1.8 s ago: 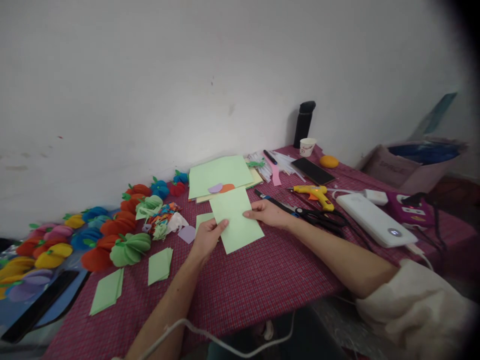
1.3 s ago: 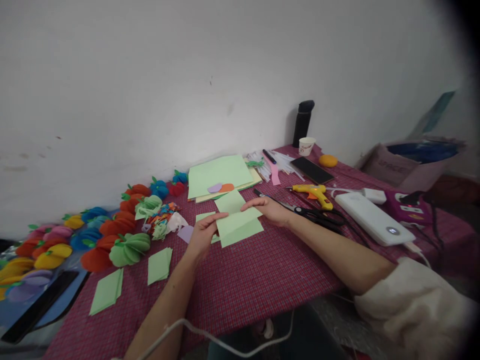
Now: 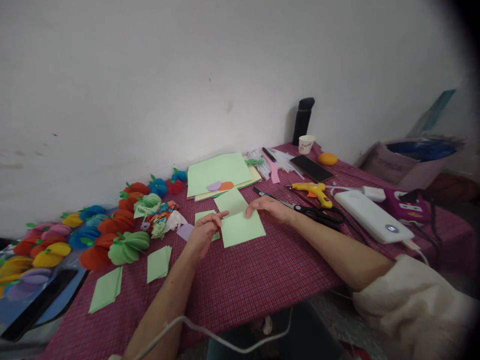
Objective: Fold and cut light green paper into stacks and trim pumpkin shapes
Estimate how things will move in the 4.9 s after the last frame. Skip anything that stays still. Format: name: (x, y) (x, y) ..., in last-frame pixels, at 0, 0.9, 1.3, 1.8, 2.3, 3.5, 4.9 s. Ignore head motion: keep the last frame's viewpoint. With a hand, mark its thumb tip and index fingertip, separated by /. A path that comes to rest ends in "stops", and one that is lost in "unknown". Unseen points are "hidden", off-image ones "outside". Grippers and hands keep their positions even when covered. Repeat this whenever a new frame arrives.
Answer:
light green paper sheet: (242, 228) (244, 253) (243, 249) (244, 249) (245, 251) (244, 242) (234, 214)
left hand: (220, 225)/(220, 225) (240, 232)/(244, 240) (237, 228)/(244, 234) (238, 229)/(244, 236) (240, 230)/(244, 238) (236, 227)/(239, 235) (229, 221)/(234, 217)
right hand: (253, 208)/(247, 217) (247, 233)/(243, 237) (248, 231)/(244, 234) (249, 230)/(244, 233) (248, 232)/(245, 235) (245, 221)/(248, 225) (245, 207)/(245, 211)

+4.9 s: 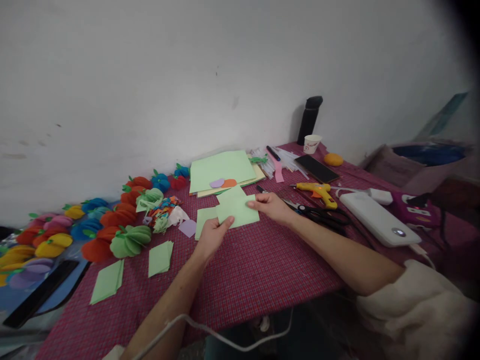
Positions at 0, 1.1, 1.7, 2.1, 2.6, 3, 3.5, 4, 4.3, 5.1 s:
left hand: (233, 218)/(238, 215) (225, 214)/(231, 212) (226, 215)/(224, 203) (223, 216)/(218, 200) (226, 219)/(232, 206) (231, 215)/(242, 217) (235, 220)/(237, 231) (239, 224)/(228, 203) stops
right hand: (250, 204)/(249, 208) (249, 207)/(249, 211) (251, 204)/(251, 209) (252, 201)/(251, 204) (251, 204)/(249, 207) (246, 220)/(240, 217) (246, 218)/(245, 197) (249, 206)/(245, 209) stops

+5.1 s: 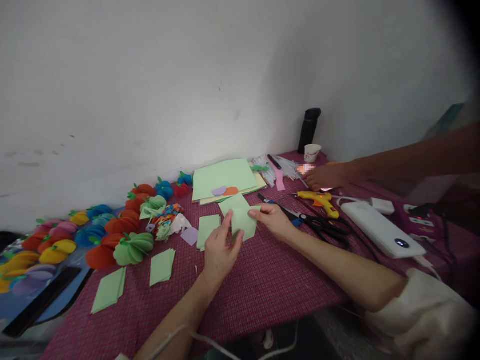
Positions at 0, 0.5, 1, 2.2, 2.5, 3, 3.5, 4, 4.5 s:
light green paper sheet: (243, 223) (243, 225) (246, 218) (244, 226) (244, 235) (241, 234) (241, 223) (236, 221) (233, 220)
left hand: (240, 235)/(229, 212) (240, 236)/(229, 213) (237, 238)/(229, 214) (236, 231)/(231, 225) (241, 230)/(240, 222) (237, 227)/(236, 220) (236, 226)/(241, 228) (234, 226)/(238, 224) (231, 225)/(233, 226)
right hand: (252, 213)/(248, 216) (251, 216)/(246, 216) (254, 209)/(250, 210) (251, 215)/(246, 217) (248, 221)/(246, 225) (250, 216)/(248, 223) (250, 214)/(252, 222) (246, 221)/(248, 230) (245, 224)/(249, 230)

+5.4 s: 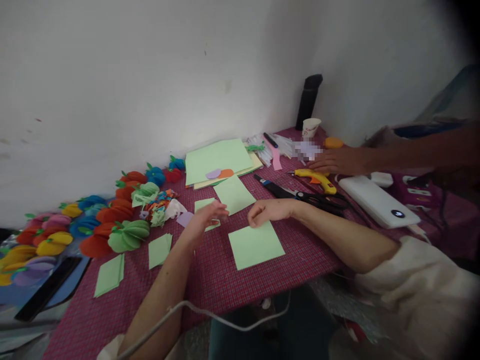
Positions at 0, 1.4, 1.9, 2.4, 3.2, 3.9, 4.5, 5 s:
light green paper sheet: (256, 245) (242, 249) (259, 229) (243, 240) (249, 239) (243, 241) (248, 242) (249, 241)
left hand: (218, 202)/(229, 207) (244, 231)/(233, 242) (226, 219)/(225, 228) (240, 225)/(236, 235) (239, 225)/(236, 234) (232, 226)/(229, 235) (236, 225)/(233, 232) (231, 221)/(223, 228)
right hand: (253, 227)/(256, 229) (247, 233)/(253, 236) (259, 213)/(265, 215) (251, 221)/(255, 224) (246, 221)/(246, 224) (242, 222)/(239, 222) (247, 228)/(250, 229) (253, 231)/(258, 231)

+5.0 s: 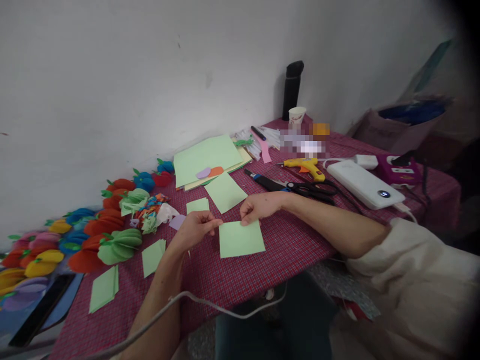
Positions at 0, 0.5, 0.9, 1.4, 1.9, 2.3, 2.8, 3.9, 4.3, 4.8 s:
light green paper sheet: (225, 192) (225, 192) (226, 192) (231, 185) (218, 201) (224, 211) (223, 212) (226, 206) (223, 204) (225, 218)
left hand: (222, 220)/(215, 228) (242, 233)/(248, 231) (242, 235)/(247, 233) (197, 200)/(189, 189) (209, 205)/(214, 203) (208, 209)/(212, 201) (203, 210)/(206, 208) (215, 208)/(221, 203) (216, 209)/(217, 201) (195, 198)/(215, 203)
right hand: (245, 227)/(250, 227) (240, 198)/(244, 197) (226, 184)/(231, 173) (231, 164)/(232, 168) (229, 197)/(233, 202) (231, 198)/(223, 197) (234, 197)/(226, 197) (233, 196)/(230, 189) (231, 191)/(230, 190) (229, 195)/(231, 202)

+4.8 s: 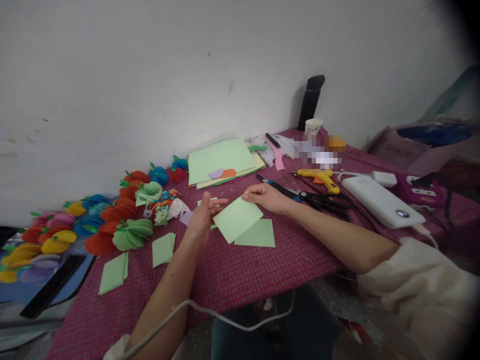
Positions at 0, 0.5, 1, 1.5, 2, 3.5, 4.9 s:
light green paper sheet: (238, 218) (240, 228) (243, 226) (242, 207) (240, 217) (240, 199) (235, 206)
left hand: (213, 196)/(229, 203) (233, 210)/(235, 221) (236, 210)/(237, 217) (233, 207)/(237, 212) (233, 206)/(235, 209) (228, 207)/(228, 209) (223, 201)/(223, 208)
right hand: (244, 196)/(246, 203) (241, 203)/(247, 212) (240, 204)/(245, 210) (246, 189)/(248, 195) (241, 198)/(246, 204) (252, 183)/(247, 186) (249, 189)/(246, 193)

